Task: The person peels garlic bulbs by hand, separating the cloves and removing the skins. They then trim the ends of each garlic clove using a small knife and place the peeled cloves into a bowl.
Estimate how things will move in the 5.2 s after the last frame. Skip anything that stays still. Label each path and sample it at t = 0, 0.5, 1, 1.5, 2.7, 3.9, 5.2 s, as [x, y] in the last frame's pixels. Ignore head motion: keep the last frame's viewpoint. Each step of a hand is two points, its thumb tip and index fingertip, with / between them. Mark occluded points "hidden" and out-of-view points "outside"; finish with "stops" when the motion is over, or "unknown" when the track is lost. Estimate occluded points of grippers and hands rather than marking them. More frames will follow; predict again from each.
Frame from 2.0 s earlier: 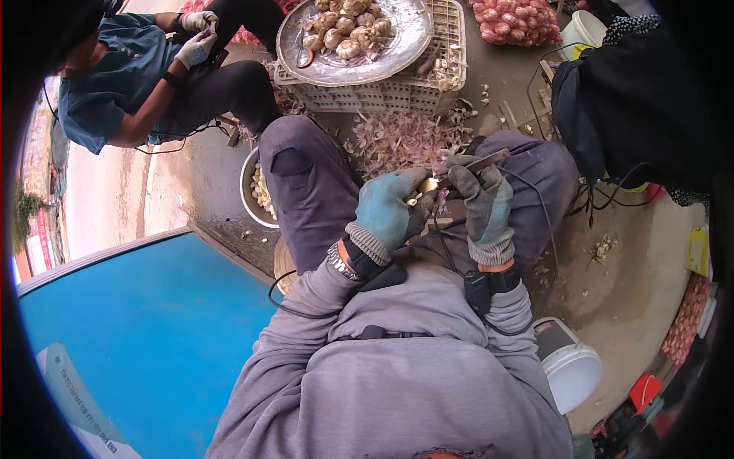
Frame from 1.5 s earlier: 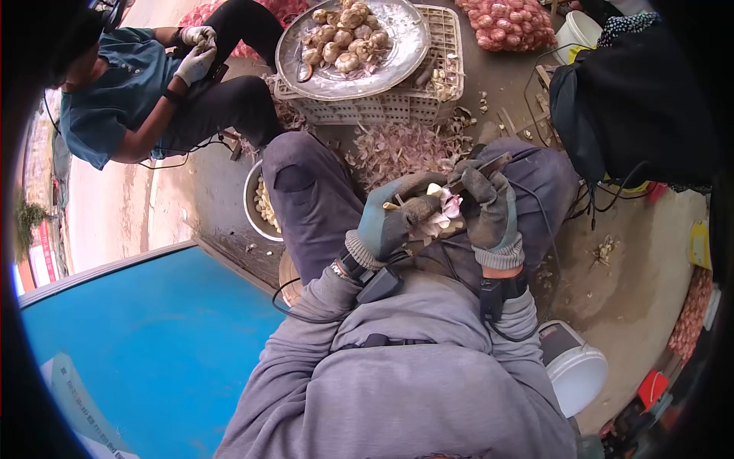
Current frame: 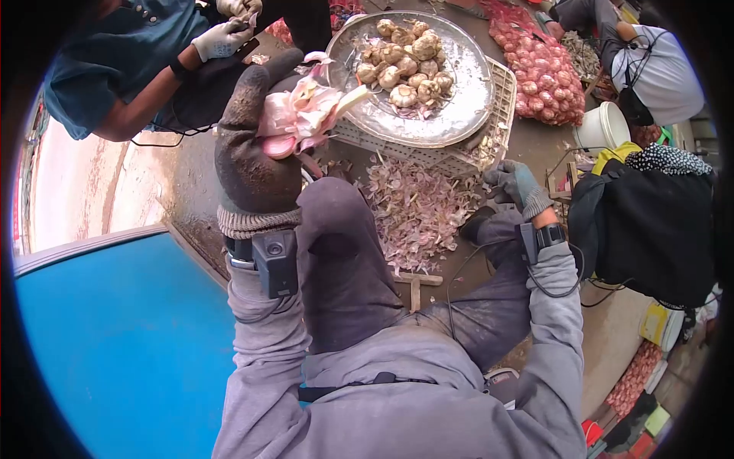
garlic bulb: [296, 115] [460, 94] [519, 112] [515, 127] [514, 124] [517, 129] [512, 129]
left hand: [268, 98]/[290, 68] [449, 90]/[465, 68] [530, 128]/[521, 90] [525, 148]/[517, 110] [529, 142]/[520, 103] [534, 145]/[525, 119] [523, 145]/[515, 126]
right hand: [485, 174]/[487, 174] [501, 144]/[507, 143] [534, 119]/[528, 114] [530, 126]/[524, 123] [546, 123]/[522, 132] [556, 125]/[531, 127] [555, 127]/[529, 124]

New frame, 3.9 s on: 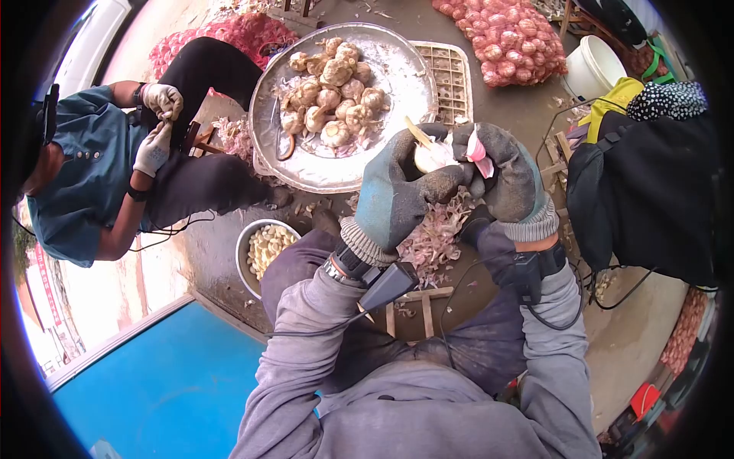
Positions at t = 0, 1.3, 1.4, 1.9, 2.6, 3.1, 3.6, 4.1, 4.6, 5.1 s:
garlic bulb: [434, 156] [431, 156] [429, 155] [434, 168] [435, 173] [436, 174] [429, 167] [422, 164] [424, 175] [419, 175]
left hand: [458, 175]/[444, 135] [448, 173]/[437, 146] [446, 173]/[434, 147] [442, 186]/[431, 157] [445, 194]/[434, 159] [453, 199]/[439, 162] [447, 181]/[432, 157] [432, 175]/[428, 159] [438, 174]/[437, 162] [440, 180]/[438, 164]
right hand: [492, 126]/[459, 140] [497, 124]/[462, 131] [502, 125]/[468, 124] [441, 163]/[439, 156] [446, 159]/[437, 162] [461, 160]/[447, 164] [463, 155]/[447, 159] [468, 153]/[450, 153] [465, 154]/[450, 153] [471, 148]/[453, 148]

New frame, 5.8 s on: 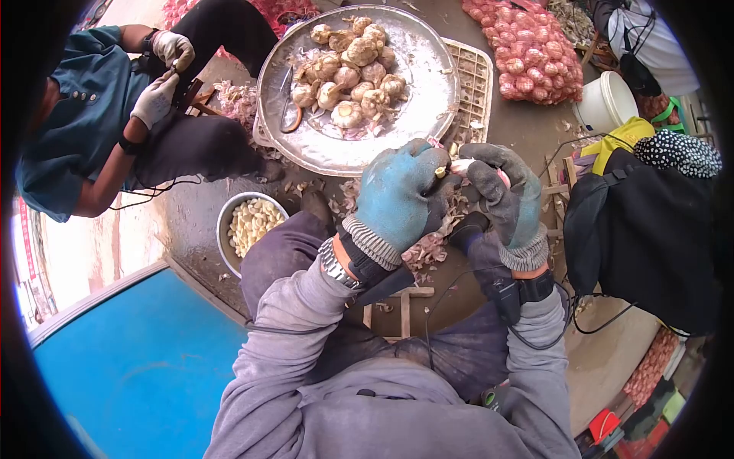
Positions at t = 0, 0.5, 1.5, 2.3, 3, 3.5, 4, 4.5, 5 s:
garlic bulb: [440, 168] [441, 176] [445, 192] [430, 175] [442, 170] [414, 162] [302, 112] [410, 181] [412, 182]
left hand: [451, 178]/[447, 163] [459, 182]/[462, 176] [449, 180]/[459, 171] [432, 151]/[441, 149] [435, 164]/[450, 161] [408, 153]/[417, 145] [302, 115]/[324, 100] [424, 185]/[422, 180] [428, 203]/[437, 181]
right hand: [475, 164]/[465, 155] [483, 167]/[470, 158] [483, 176]/[473, 161] [466, 182]/[463, 164] [506, 157]/[475, 149] [510, 151]/[486, 150] [527, 149]/[511, 140] [452, 169]/[436, 166] [471, 161]/[456, 158]

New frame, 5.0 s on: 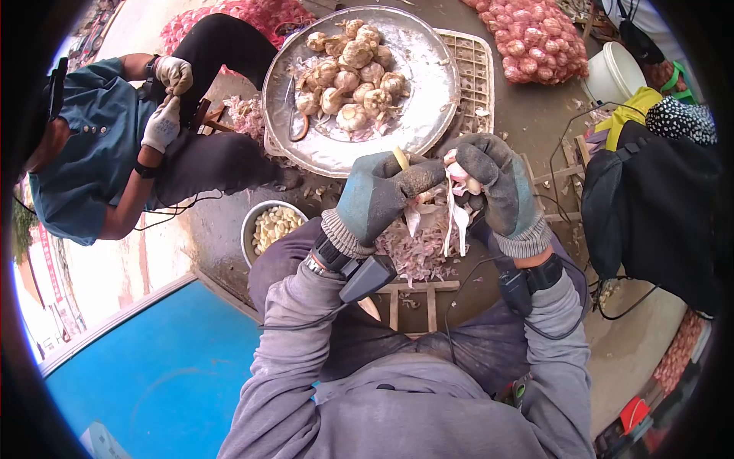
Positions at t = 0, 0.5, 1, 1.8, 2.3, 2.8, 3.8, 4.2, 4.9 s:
garlic bulb: [413, 178] [430, 190] [415, 180] [425, 184] [426, 162] [427, 177] [409, 163] [436, 159] [440, 171]
left hand: [430, 198]/[438, 175] [448, 197]/[446, 197] [437, 182]/[436, 179] [439, 190]/[433, 189] [442, 169]/[440, 169] [442, 183]/[436, 182] [412, 151]/[415, 165] [445, 179]/[441, 145] [440, 193]/[439, 160]
right hand: [467, 151]/[454, 149] [463, 158]/[447, 159] [463, 170]/[435, 158] [438, 164]/[432, 165] [459, 147]/[449, 139] [445, 151]/[438, 148] [451, 164]/[441, 158] [457, 152]/[451, 142] [460, 163]/[435, 162]

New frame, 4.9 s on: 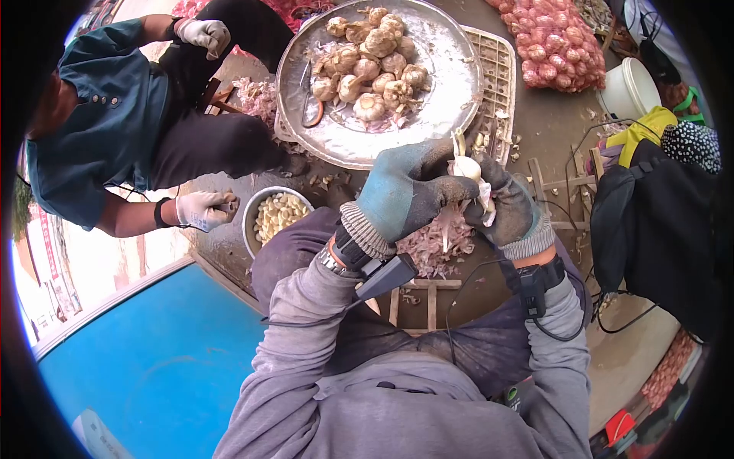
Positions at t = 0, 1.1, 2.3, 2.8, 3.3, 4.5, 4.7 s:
garlic bulb: [464, 171] [492, 175] [514, 162] [529, 175] [535, 161] [480, 158] [475, 162]
left hand: [464, 194]/[465, 160] [474, 188]/[483, 163] [478, 166]/[486, 145] [454, 164]/[484, 133] [432, 139]/[471, 145] [463, 154]/[473, 148] [467, 159]/[468, 153]
right hand: [485, 165]/[458, 161] [498, 170]/[478, 159] [498, 177]/[497, 134] [538, 167]/[498, 149] [535, 155]/[501, 143] [490, 146]/[486, 138] [485, 147]/[481, 141]

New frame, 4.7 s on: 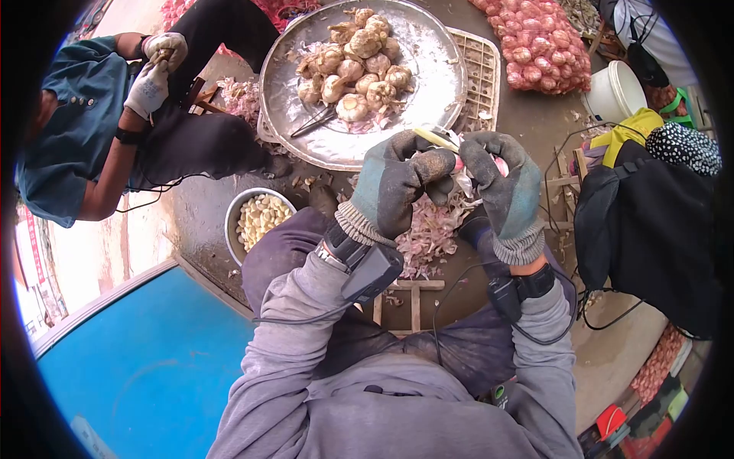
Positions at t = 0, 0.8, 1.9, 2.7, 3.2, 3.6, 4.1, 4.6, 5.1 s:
garlic bulb: [459, 163] [398, 136] [449, 165] [437, 166] [428, 166] [435, 174] [413, 180] [417, 173] [425, 179]
single garlic clove: hidden hidden hidden [446, 142] [438, 143] [462, 125] [468, 131] [452, 158] [453, 159]
left hand: [450, 160]/[452, 155] [376, 118]/[402, 103] [418, 124]/[452, 118] [422, 136]/[452, 124] [429, 152]/[436, 130] [434, 155]/[447, 130] [427, 154]/[433, 126] [449, 164]/[445, 148] [456, 174]/[450, 149]
right hand: [469, 148]/[465, 142] [456, 162]/[453, 160] [465, 136]/[460, 108] [525, 95]/[492, 61] [451, 147]/[447, 119] [476, 129]/[466, 113] [481, 125]/[472, 120] [466, 143]/[458, 148] [460, 144]/[462, 151]

